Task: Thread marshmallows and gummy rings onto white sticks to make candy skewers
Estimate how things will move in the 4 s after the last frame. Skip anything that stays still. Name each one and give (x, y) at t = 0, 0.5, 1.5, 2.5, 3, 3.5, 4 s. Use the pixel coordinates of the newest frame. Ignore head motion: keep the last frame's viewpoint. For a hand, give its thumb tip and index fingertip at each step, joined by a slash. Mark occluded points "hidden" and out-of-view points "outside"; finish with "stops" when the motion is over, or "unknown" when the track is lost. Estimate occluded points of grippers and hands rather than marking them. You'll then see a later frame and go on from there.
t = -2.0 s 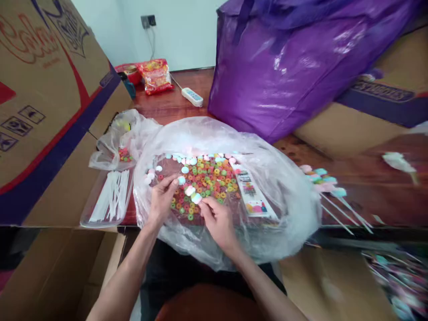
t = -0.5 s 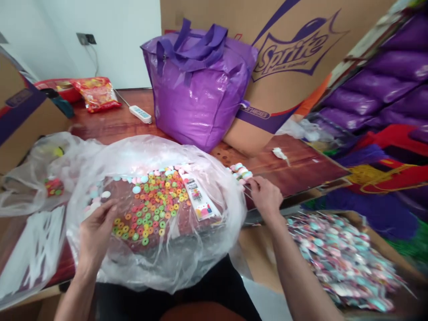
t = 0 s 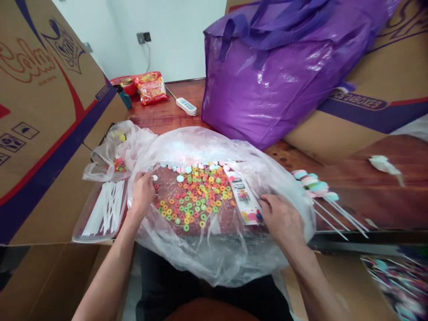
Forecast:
white skewer stick: hidden hidden (217, 198) (188, 204) (186, 211) (202, 202) (199, 202)
pale blue marshmallow: (154, 177) (159, 177) (166, 186) (176, 190) (177, 198) (202, 202) (199, 202)
left hand: (152, 179)/(157, 174) (162, 179)/(163, 175) (169, 188)/(170, 183) (179, 193)/(177, 186) (179, 202)/(180, 194) (182, 194)/(186, 193) (184, 186)/(189, 184)
right hand: (263, 200)/(259, 199) (260, 201)/(255, 200) (233, 217)/(222, 210) (199, 214)/(190, 211) (192, 217)/(183, 214) (210, 212)/(201, 206) (209, 213)/(201, 207)

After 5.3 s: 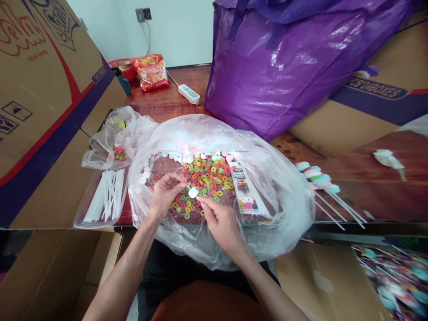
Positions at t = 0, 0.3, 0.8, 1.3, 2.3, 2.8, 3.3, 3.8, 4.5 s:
pale blue marshmallow: (193, 193) (192, 193) (193, 195) (192, 195) (192, 195) (190, 198) (190, 198) (201, 195) (203, 195)
orange gummy ring: (184, 182) (187, 187) (189, 190) (188, 191) (188, 191) (185, 193) (187, 193) (198, 190) (200, 190)
white marshmallow: hidden hidden (146, 171) (147, 172) (177, 184) (176, 183) (184, 188) (194, 187) (197, 186)
left hand: (188, 184)/(182, 181) (188, 184)/(181, 183) (148, 180)/(152, 176) (145, 176)/(149, 175) (179, 186)/(177, 182) (177, 185)/(176, 179) (183, 190)/(186, 184) (186, 183)/(191, 177) (186, 174)/(191, 171)
right hand: (204, 203)/(193, 199) (203, 203)/(196, 207) (201, 203)/(197, 210) (200, 203)/(197, 210) (200, 204)/(197, 211) (198, 206)/(194, 213) (196, 206)/(195, 215) (204, 199)/(202, 207) (208, 200)/(205, 207)

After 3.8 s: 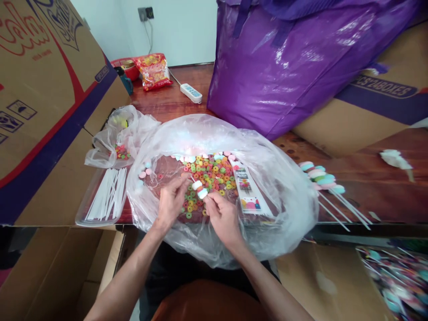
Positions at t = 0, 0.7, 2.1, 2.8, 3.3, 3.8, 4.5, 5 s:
red-orange gummy ring: hidden (190, 171) (190, 179) (192, 184) (190, 185) stops
pink marshmallow: hidden hidden hidden hidden hidden (148, 166) (146, 165) (175, 182)
left hand: (188, 182)/(193, 176) (188, 173)/(193, 170) (193, 181)/(192, 177) (188, 180)/(185, 177) (145, 174)/(148, 172) (147, 168)/(151, 168) (152, 164)/(152, 165) (168, 178)/(170, 180)

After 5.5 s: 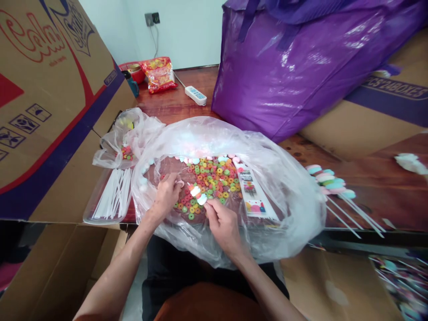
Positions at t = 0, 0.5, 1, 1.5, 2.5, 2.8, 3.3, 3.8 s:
white skewer stick: (199, 195) (198, 195) (197, 196) (197, 196) (198, 195) (199, 195) (267, 183) hidden
pale blue marshmallow: (202, 199) (201, 200) (201, 200) (200, 200) (201, 199) (201, 199) (272, 190) hidden
orange gummy ring: (199, 195) (198, 195) (197, 196) (197, 196) (198, 195) (199, 195) (268, 185) hidden
white marshmallow: (195, 191) (195, 192) (194, 192) (193, 191) (195, 192) (197, 192) (264, 179) hidden
red-orange gummy ring: (192, 187) (191, 188) (191, 188) (190, 188) (193, 188) (196, 188) (260, 175) hidden
pink marshmallow: (181, 184) (184, 184) (181, 184) (184, 181) (192, 185) (194, 184) (257, 171) hidden
left hand: (180, 183)/(182, 184) (181, 189)/(188, 181) (182, 187)/(184, 179) (187, 184)/(184, 177) (189, 186)/(191, 182) (194, 188)/(193, 183) (198, 187)/(192, 174) (150, 178)/(147, 167)
right hand: (208, 205)/(203, 208) (207, 205)/(203, 208) (207, 205)/(203, 209) (207, 204)/(203, 209) (207, 204)/(203, 211) (207, 204)/(202, 210) (285, 200)/(272, 204) unknown

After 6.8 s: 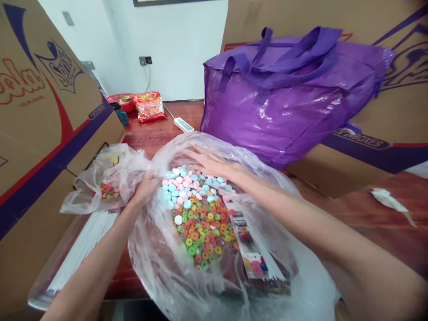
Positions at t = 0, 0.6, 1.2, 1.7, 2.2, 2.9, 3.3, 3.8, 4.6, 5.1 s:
large clear plastic bag of candy: (221, 225) (215, 244) (214, 251) (216, 240) stops
printed stick packet: (249, 243) (249, 243) (249, 243) (249, 243) (249, 243) (249, 243) (249, 243) (215, 248) (212, 233) (215, 224)
white skewer stick: hidden hidden hidden hidden hidden hidden (280, 275) (242, 259) hidden hidden
left hand: (165, 179)/(166, 177) (159, 197)/(160, 197) (168, 259)/(162, 226) (149, 259)/(152, 248) (173, 234)/(178, 226) (171, 233)/(172, 235) (168, 245)/(170, 235) (176, 247)/(176, 239) (171, 251)/(170, 236) (172, 255)/(170, 239)
right hand: (194, 164)/(191, 151) (183, 179)/(183, 184) (191, 189)/(186, 187) (275, 243)/(271, 239) (269, 249)/(264, 246) (275, 254)/(265, 242) (305, 300)/(286, 277) (276, 294)/(261, 282) (226, 263)/(223, 240) (229, 251)/(225, 240)

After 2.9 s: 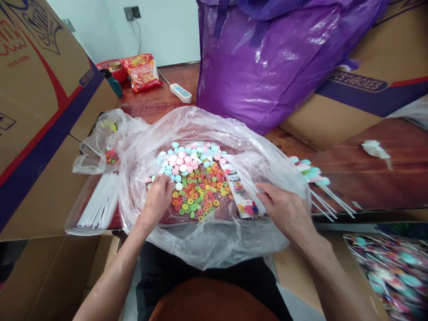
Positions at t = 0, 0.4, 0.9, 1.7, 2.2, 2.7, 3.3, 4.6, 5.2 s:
printed stick packet: (241, 193) (241, 193) (208, 192) (207, 185) (210, 177) (235, 183) (238, 189) stops
white skewer stick: hidden (259, 201) (229, 193) hidden hidden hidden (189, 202) (190, 195) (197, 195)
pink and white marshmallow: hidden (169, 189) (173, 192) (170, 191) (170, 192) (168, 192) (173, 190) (190, 195) (198, 196)
left hand: (171, 183)/(172, 185) (170, 192)/(170, 185) (176, 191)/(176, 188) (171, 192)/(170, 185) (172, 195)/(170, 187) (170, 194)/(170, 186) (175, 192)/(173, 187) (184, 195)/(186, 186) (182, 186)/(182, 181)
right hand: (259, 193)/(252, 186) (275, 213)/(263, 203) (253, 210)/(243, 206) (218, 202)/(216, 188) (220, 193)/(218, 188) (242, 188)/(241, 183) (202, 215)/(191, 205) (198, 200)/(191, 205) (204, 203)/(198, 208)

